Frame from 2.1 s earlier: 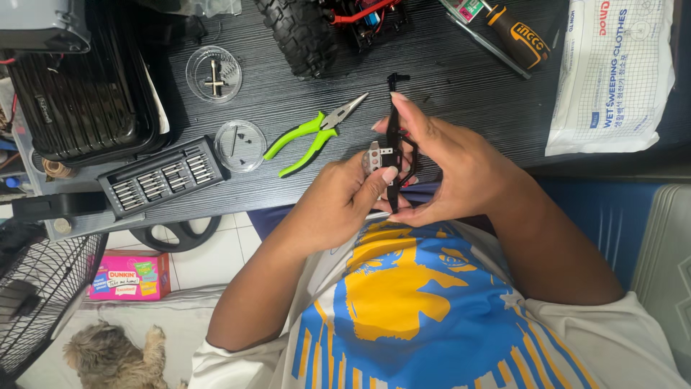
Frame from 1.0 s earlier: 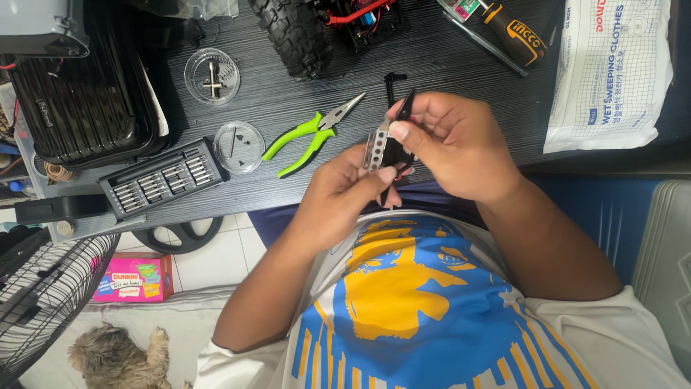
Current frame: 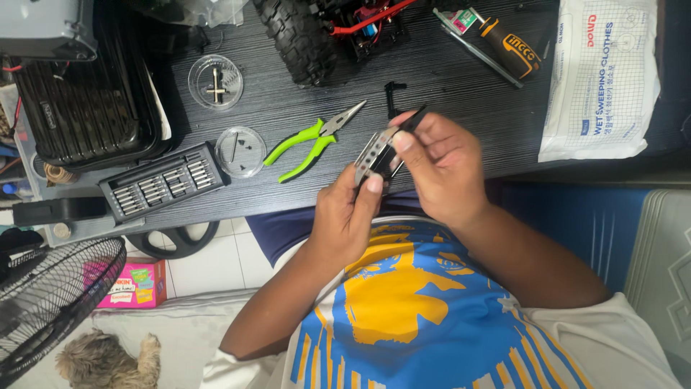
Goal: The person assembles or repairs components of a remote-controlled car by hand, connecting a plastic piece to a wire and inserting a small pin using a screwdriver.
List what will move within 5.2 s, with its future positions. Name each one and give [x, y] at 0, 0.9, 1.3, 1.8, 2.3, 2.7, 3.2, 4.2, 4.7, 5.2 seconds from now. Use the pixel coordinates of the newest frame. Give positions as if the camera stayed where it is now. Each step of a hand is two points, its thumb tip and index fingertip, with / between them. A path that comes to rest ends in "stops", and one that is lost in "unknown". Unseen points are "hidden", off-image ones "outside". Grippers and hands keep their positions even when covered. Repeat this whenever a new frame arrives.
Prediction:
black bumper with silver perforated skid plate: [383, 156] [368, 155] [375, 166] [370, 171] [370, 172] [369, 172] [370, 170] [378, 179] stops
left hand: [376, 177]/[384, 184] [358, 172]/[359, 188] [364, 183]/[368, 191] [362, 187]/[360, 199] [361, 188]/[363, 195] [359, 188]/[358, 200] [359, 187]/[360, 197] [373, 194]/[363, 201] [370, 195]/[361, 202] [371, 194]/[367, 200]
right hand: [400, 141]/[392, 128] [477, 84]/[480, 68] [388, 176]/[372, 134] [383, 183]/[370, 145] [383, 185]/[370, 146] [382, 182]/[371, 147] [382, 182]/[372, 144] [388, 193]/[380, 161] [383, 194]/[376, 163] [385, 195]/[373, 160]

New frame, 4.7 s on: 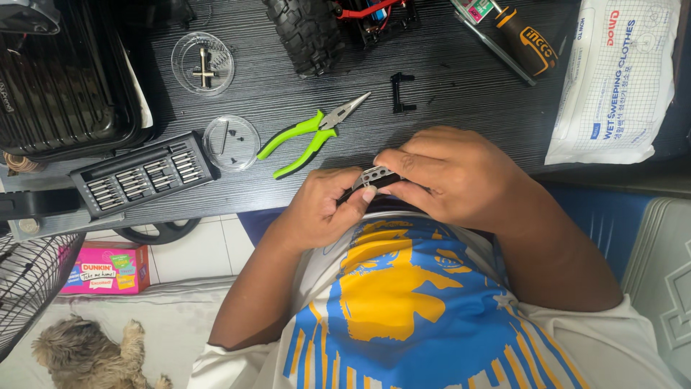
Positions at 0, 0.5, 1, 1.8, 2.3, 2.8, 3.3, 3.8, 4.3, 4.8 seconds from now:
left hand: [371, 193]/[361, 200] [372, 192]/[367, 199] [370, 192]/[363, 199] [371, 194]/[371, 196] [364, 199]/[372, 193] [367, 193]/[366, 197] [356, 193]/[363, 200] stops
right hand: [387, 195]/[381, 163] [389, 197]/[378, 160] [387, 198]/[376, 161] [386, 197]/[371, 162] [391, 197]/[372, 159] [388, 201]/[368, 155] [390, 178]/[369, 157] [392, 179]/[369, 157] [388, 180]/[365, 159] [409, 179]/[391, 160]

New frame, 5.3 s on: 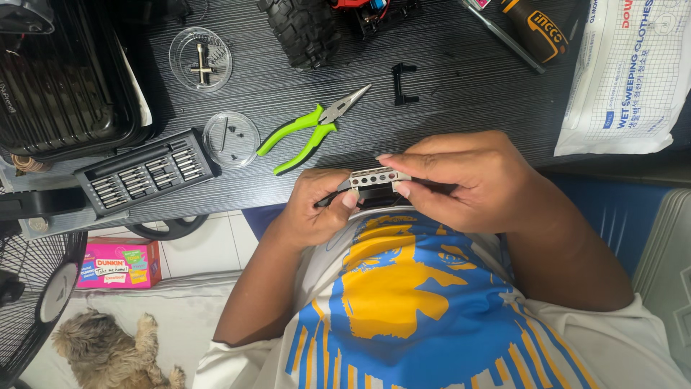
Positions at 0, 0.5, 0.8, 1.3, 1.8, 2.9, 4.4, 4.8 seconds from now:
black bumper with silver perforated skid plate: [376, 185] [376, 185] [375, 180] [346, 140] [350, 140] [359, 140] [357, 151] [362, 154]
small black U-shaped plastic bracket: [398, 85] [398, 85] [398, 85] [398, 85] [390, 88] [372, 150] hidden hidden
left hand: [359, 195]/[357, 203] [359, 194]/[358, 201] [356, 190]/[357, 198] [327, 158]/[341, 166] [332, 159]/[346, 169] [342, 161]/[353, 166] [349, 167]/[356, 179] [352, 172]/[354, 183]
right hand: [406, 185]/[386, 160] [408, 184]/[386, 160] [442, 128]/[433, 104] [403, 121]/[405, 56] [406, 122]/[396, 65] [365, 175]/[382, 123] [381, 159]/[367, 138] [382, 162]/[375, 143]

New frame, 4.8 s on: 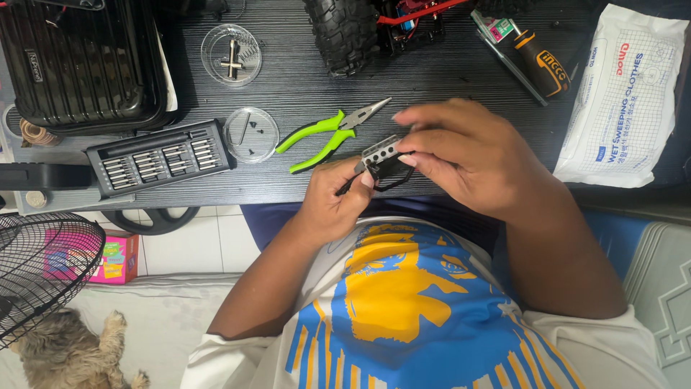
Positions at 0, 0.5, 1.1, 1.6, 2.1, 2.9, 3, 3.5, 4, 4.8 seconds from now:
black bumper with silver perforated skid plate: [385, 158] [385, 159] [376, 150] [376, 150] [376, 151] [365, 137] [364, 136] [358, 137] [365, 140] [366, 138]
small black U-shaped plastic bracket: hidden hidden [394, 157] [389, 161] [386, 164] [428, 139] [428, 139] [452, 73] [423, 53] [421, 54]
left hand: [370, 175]/[370, 186] [368, 177]/[372, 188] [366, 170]/[367, 175] [364, 169]/[371, 168] [364, 170]/[377, 167] [349, 156]/[364, 162] [348, 157]/[360, 161] [344, 157]/[358, 160] [350, 158]/[364, 168] [350, 159]/[366, 169]
right hand: [407, 165]/[405, 145] [414, 169]/[410, 151] [395, 184]/[402, 169] [384, 187]/[389, 171] [382, 189]/[410, 148] [414, 154]/[441, 121] [415, 154]/[440, 121] [427, 87]/[456, 53] [397, 72]/[454, 31] [399, 62]/[451, 38]

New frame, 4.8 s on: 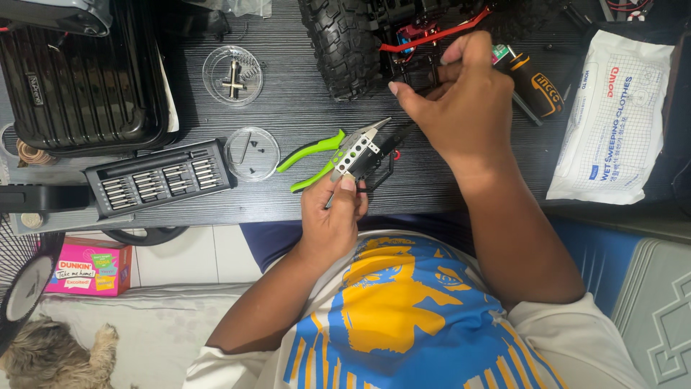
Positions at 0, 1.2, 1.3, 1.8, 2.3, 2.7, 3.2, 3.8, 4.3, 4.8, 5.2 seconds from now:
small black U-shaped plastic bracket: [419, 78] [455, 112] [458, 115] [450, 83] [431, 96] [439, 92] [425, 91] [422, 88] stops
right hand: [396, 83]/[447, 62] [495, 84]/[467, 123] [495, 85]/[467, 126] [440, 103]/[441, 79] [438, 98]/[437, 93] [449, 91]/[449, 77] [445, 96]/[440, 88] [441, 90]/[435, 82] [436, 92]/[447, 63] [436, 93]/[435, 51] [438, 90]/[435, 49]

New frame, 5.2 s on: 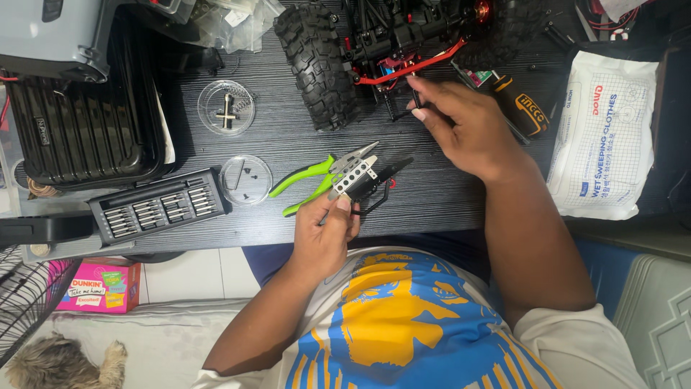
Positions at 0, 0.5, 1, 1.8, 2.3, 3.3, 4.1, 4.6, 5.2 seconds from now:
black bumper with silver perforated skid plate: [361, 182] [361, 181] [362, 182] [364, 184] [362, 181] [362, 182] [368, 177] [406, 181] [427, 251]
left hand: [346, 198]/[358, 212] [346, 198]/[358, 213] [347, 199]/[358, 214] [347, 199]/[358, 215] [347, 197]/[360, 213] [348, 199]/[359, 214] [354, 194]/[366, 207] [377, 186]/[384, 211] [404, 222]/[411, 242]
right hand: [417, 116]/[412, 79] [406, 125]/[404, 82] [408, 126]/[406, 82] [405, 124]/[399, 87] [402, 124]/[401, 84] [402, 125]/[400, 87] [437, 154]/[437, 118] [442, 210]/[448, 160] [431, 271]/[445, 248]

